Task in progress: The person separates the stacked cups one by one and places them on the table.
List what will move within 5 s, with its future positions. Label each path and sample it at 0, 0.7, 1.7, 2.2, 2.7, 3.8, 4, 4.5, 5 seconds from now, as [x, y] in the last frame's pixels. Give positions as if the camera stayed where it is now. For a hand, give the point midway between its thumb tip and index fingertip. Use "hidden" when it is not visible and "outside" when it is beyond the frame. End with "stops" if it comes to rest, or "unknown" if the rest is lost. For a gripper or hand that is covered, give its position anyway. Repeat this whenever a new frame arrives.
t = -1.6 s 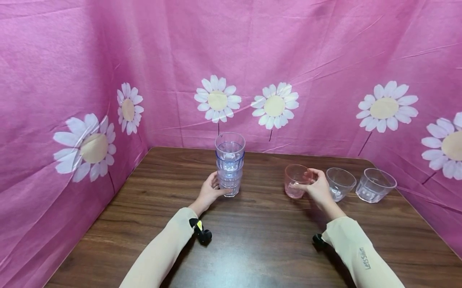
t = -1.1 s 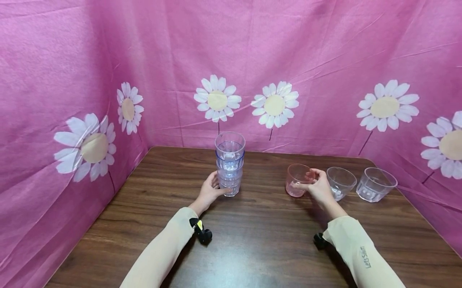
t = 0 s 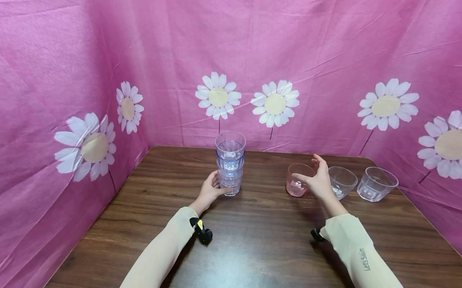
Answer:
right hand: [312, 165] [288, 155] [252, 146] [244, 143] [239, 142] stops

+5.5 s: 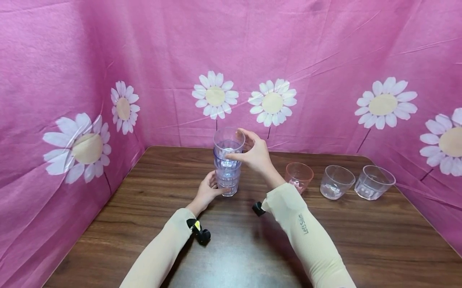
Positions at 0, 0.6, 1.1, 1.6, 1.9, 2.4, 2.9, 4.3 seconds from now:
clear plastic cup: [229, 145] [235, 139] [248, 135] [262, 137] [265, 144] [264, 156] [260, 165] [260, 179]
right hand: [236, 142] [244, 134] [258, 131] [272, 134] [276, 141] [274, 151] [269, 163] [267, 176]

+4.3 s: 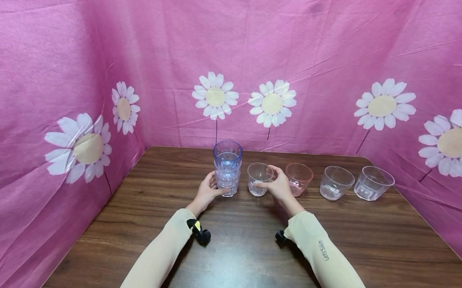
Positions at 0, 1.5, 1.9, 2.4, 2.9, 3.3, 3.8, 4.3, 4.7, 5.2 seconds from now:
blue translucent cup: [227, 158] [227, 158] [227, 158] [227, 158] [228, 158] [228, 157] [228, 155] [230, 151] [235, 149] [240, 153]
right hand: [267, 177] [267, 161] [257, 155] [242, 154] [236, 155] [235, 156] [235, 154] [238, 150] [244, 147] [249, 152]

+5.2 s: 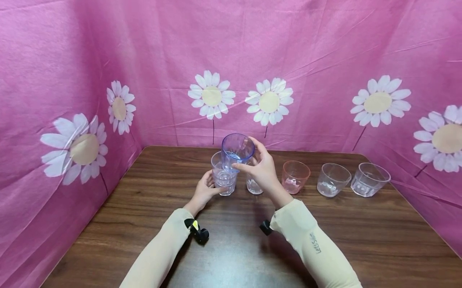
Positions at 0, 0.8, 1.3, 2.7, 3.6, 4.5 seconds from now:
blue translucent cup: [238, 152] [249, 165] [254, 175] [287, 200] [330, 206] [354, 212]
right hand: [246, 151] [257, 165] [263, 176] [298, 201] [341, 204] [368, 211]

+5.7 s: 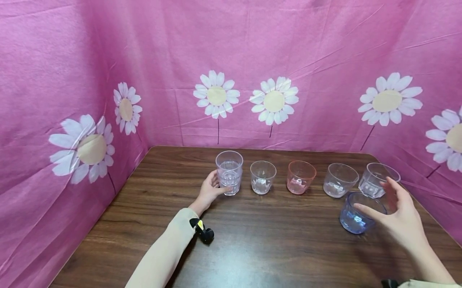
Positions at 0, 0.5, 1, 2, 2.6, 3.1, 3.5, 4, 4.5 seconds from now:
clear plastic cup: [230, 167] [230, 167] [230, 167] [230, 167] [229, 167] [229, 167] [230, 165] [232, 161] [237, 158]
right hand: [382, 192] [340, 180] [295, 178] [245, 165] [238, 162] [235, 164] [235, 163] [238, 158] [244, 155]

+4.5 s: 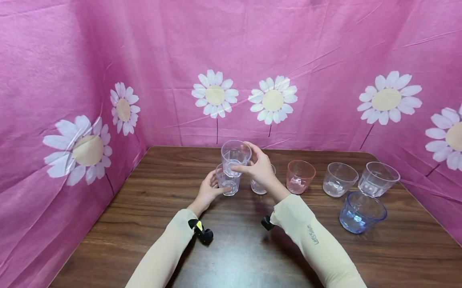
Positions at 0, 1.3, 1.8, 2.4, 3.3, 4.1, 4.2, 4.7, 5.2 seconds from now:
clear plastic cup: [235, 158] [262, 184] [275, 194] [298, 203] [308, 205] stops
left hand: [229, 180] [230, 181] [230, 180] [230, 180] [230, 180] [229, 180] [228, 179] [230, 182] [235, 189]
right hand: [243, 155] [271, 183] [283, 193] [308, 200] [318, 202] [319, 203] [320, 202] [327, 199] [328, 200]

